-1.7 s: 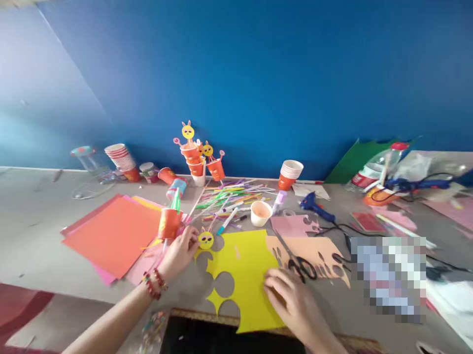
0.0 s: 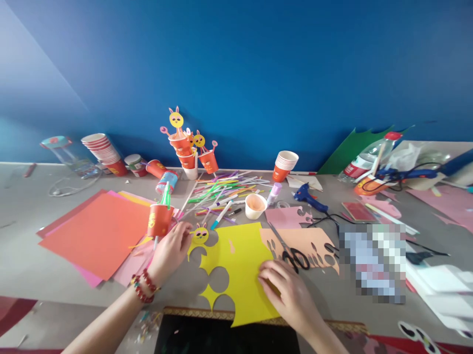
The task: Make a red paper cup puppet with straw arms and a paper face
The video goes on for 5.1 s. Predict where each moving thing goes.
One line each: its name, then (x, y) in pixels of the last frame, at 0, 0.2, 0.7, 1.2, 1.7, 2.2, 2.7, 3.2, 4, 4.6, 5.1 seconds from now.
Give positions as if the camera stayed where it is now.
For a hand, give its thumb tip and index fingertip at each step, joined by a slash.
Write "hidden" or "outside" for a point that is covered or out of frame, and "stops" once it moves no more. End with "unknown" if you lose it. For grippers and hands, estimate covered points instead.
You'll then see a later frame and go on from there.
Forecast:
red paper cup with green straws: (160, 220) (160, 220) (160, 220) (160, 221) (167, 229) (224, 262) (235, 266) (232, 289) (238, 291) (247, 274) (252, 281)
left hand: (189, 235)/(192, 229) (188, 235)/(190, 238) (204, 252)/(204, 260) (161, 211)/(144, 197) (175, 231)/(149, 208) (230, 269)/(210, 242) (225, 277)/(220, 245) (229, 271)/(229, 259) (232, 246)/(233, 250) (169, 232)/(170, 225) (165, 240)/(169, 236)
right hand: (266, 276)/(260, 281) (265, 276)/(260, 283) (264, 276)/(258, 278) (263, 275)/(259, 280) (265, 275)/(257, 278) (243, 278)/(242, 250) (242, 275)/(243, 250) (241, 280)/(235, 266) (243, 272)/(240, 272) (250, 257)/(255, 256) (259, 261)/(262, 251)

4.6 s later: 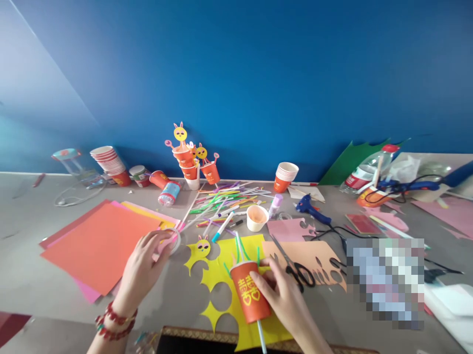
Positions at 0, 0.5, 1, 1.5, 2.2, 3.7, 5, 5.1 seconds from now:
red paper cup with green straws: (250, 291) (255, 299) (246, 305) stops
roll of white tape: (168, 242) (168, 240) (220, 246) (229, 240) (229, 242) (169, 244) (163, 247) (163, 247)
left hand: (171, 244)/(172, 236) (167, 253)/(171, 248) (218, 265)/(223, 262) (231, 262)/(241, 256) (232, 262)/(240, 255) (181, 245)/(181, 234) (192, 249)/(198, 244) (191, 249)/(197, 244)
right hand: (253, 272)/(258, 271) (263, 277)/(265, 266) (231, 282)/(230, 260) (243, 260)/(242, 247) (246, 257)/(246, 253) (260, 263)/(259, 266) (247, 263)/(244, 244) (241, 267)/(245, 230)

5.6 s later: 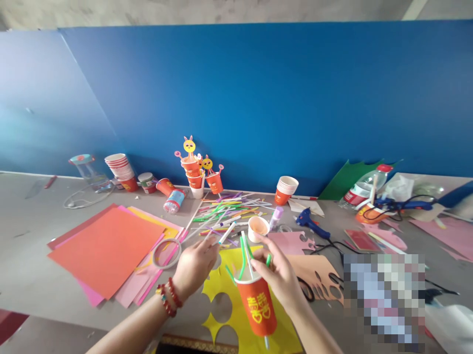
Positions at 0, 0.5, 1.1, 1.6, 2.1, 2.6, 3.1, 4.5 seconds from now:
red paper cup with green straws: (257, 303) (250, 288) (252, 270) (251, 271) (250, 271) (250, 269) (249, 260) (245, 286)
left hand: (215, 250)/(221, 248) (246, 236)/(248, 238) (250, 229)/(251, 234) (249, 230)/(252, 238) (253, 226)/(249, 239) (252, 226)/(254, 238) (253, 229)/(254, 237) (262, 243)/(259, 251)
right hand: (254, 258)/(254, 236) (252, 249)/(254, 227) (260, 224)/(262, 228) (259, 222)/(261, 227) (259, 223)/(259, 228) (262, 225)/(259, 212) (258, 226)/(262, 228) (271, 258)/(250, 238)

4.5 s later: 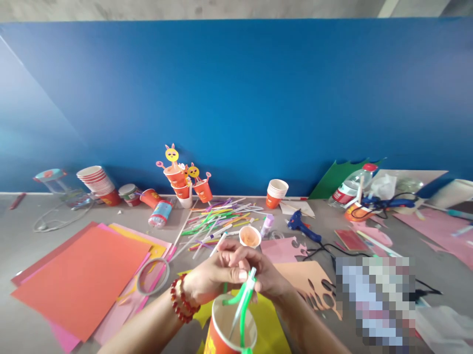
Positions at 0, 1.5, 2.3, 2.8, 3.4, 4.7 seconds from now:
red paper cup with green straws: (231, 330) (239, 297) (244, 315) (241, 304) (231, 274) (235, 275)
left hand: (248, 275)/(247, 281) (241, 262)/(239, 263) (244, 263)/(240, 271) (239, 264)/(237, 267) (236, 252)/(236, 257) (238, 254)/(238, 257)
right hand: (259, 294)/(236, 267) (246, 251)/(249, 250) (246, 261)/(252, 258) (242, 256)/(243, 250) (243, 250)/(241, 251) (245, 251)/(245, 255)

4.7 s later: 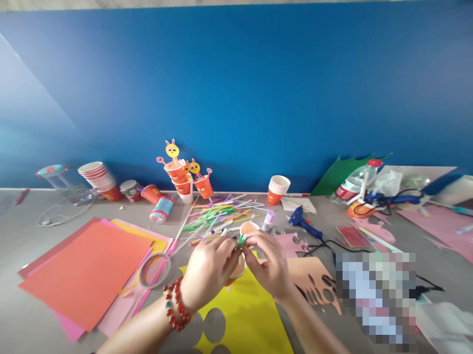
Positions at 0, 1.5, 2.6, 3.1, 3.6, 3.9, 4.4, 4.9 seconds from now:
red paper cup with green straws: (236, 269) (228, 305) (185, 331) (188, 329) (201, 326) (206, 319) (204, 327) (204, 303)
yellow paper bunny face: hidden hidden (218, 266) (214, 262) (221, 272) (229, 278) (237, 277) (244, 278)
left hand: (239, 249)/(239, 252) (225, 249)/(224, 252) (186, 267)/(185, 267) (187, 268)/(187, 268) (198, 284)/(202, 286) (201, 291)/(202, 290) (203, 267)/(203, 271) (213, 269)/(216, 248)
right hand: (246, 246)/(245, 250) (259, 238)/(259, 244) (221, 269)/(226, 264) (224, 262)/(223, 264) (234, 272)/(227, 264) (237, 278)/(230, 271) (244, 278)/(240, 276) (252, 279)/(246, 277)

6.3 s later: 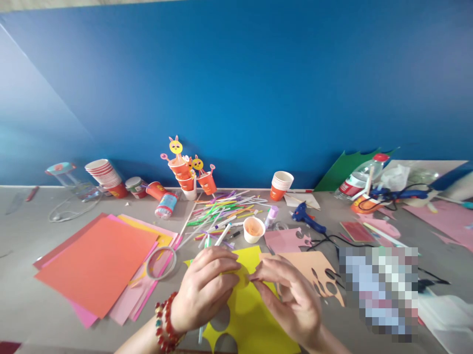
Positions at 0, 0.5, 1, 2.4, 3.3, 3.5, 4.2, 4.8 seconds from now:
left hand: (229, 280)/(242, 283) (234, 281)/(244, 283) (232, 281)/(244, 282) (234, 279)/(245, 285) (240, 268)/(238, 271) (241, 267)/(238, 272) (241, 266)/(236, 274) (240, 267)/(237, 270)
right hand: (261, 277)/(263, 262) (264, 289)/(254, 290) (262, 291)/(250, 290) (258, 284)/(246, 283) (245, 272)/(251, 283) (245, 273)/(252, 284) (245, 272)/(250, 283) (246, 270)/(252, 281)

